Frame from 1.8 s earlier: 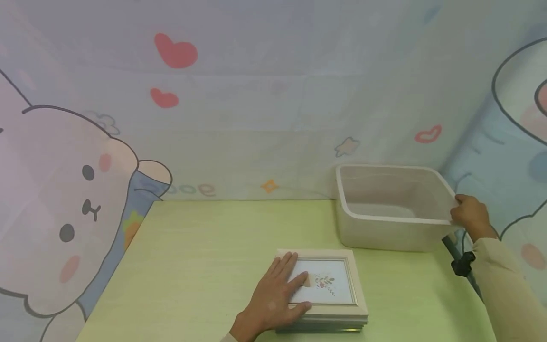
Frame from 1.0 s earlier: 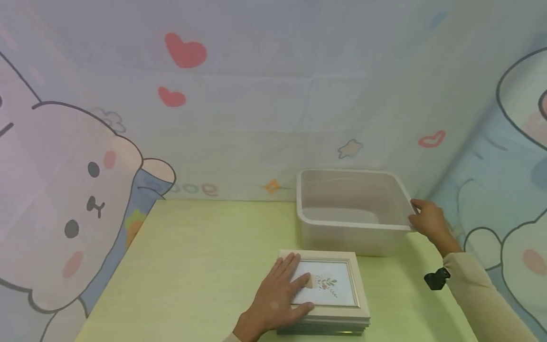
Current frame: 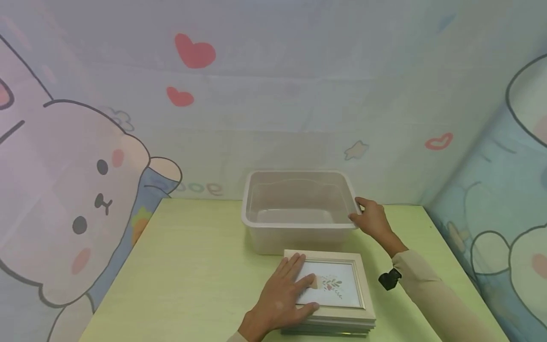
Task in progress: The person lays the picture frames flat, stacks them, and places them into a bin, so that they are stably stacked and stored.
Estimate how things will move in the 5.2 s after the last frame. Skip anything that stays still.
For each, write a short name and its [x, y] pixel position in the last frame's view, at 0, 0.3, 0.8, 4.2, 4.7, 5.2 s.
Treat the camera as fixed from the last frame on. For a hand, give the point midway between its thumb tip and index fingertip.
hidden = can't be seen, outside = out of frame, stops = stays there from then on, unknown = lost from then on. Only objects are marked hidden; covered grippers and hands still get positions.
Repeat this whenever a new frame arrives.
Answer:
left hand: [312, 283] [311, 283] [311, 283] [283, 257] [281, 257] [278, 259]
right hand: [346, 203] [344, 203] [361, 211] unknown

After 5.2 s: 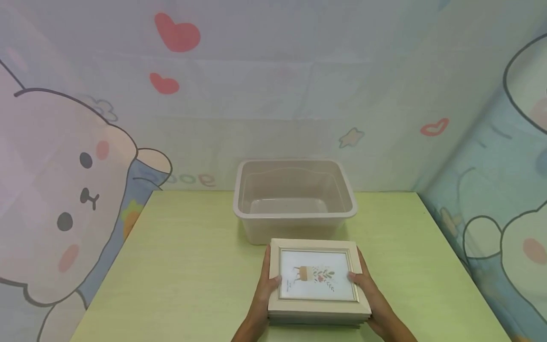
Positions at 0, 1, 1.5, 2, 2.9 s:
stack of picture frames: [317, 280] [308, 275] [308, 266] [303, 242] [299, 206]
left hand: [272, 252] [258, 247] [257, 238] [252, 216] [247, 179]
right hand: [344, 249] [343, 237] [344, 232] [341, 209] [337, 175]

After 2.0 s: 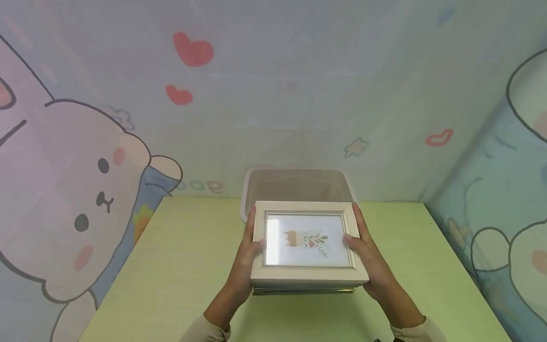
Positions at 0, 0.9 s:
stack of picture frames: [307, 246] [303, 211]
left hand: [258, 220] [253, 184]
right hand: [345, 215] [340, 181]

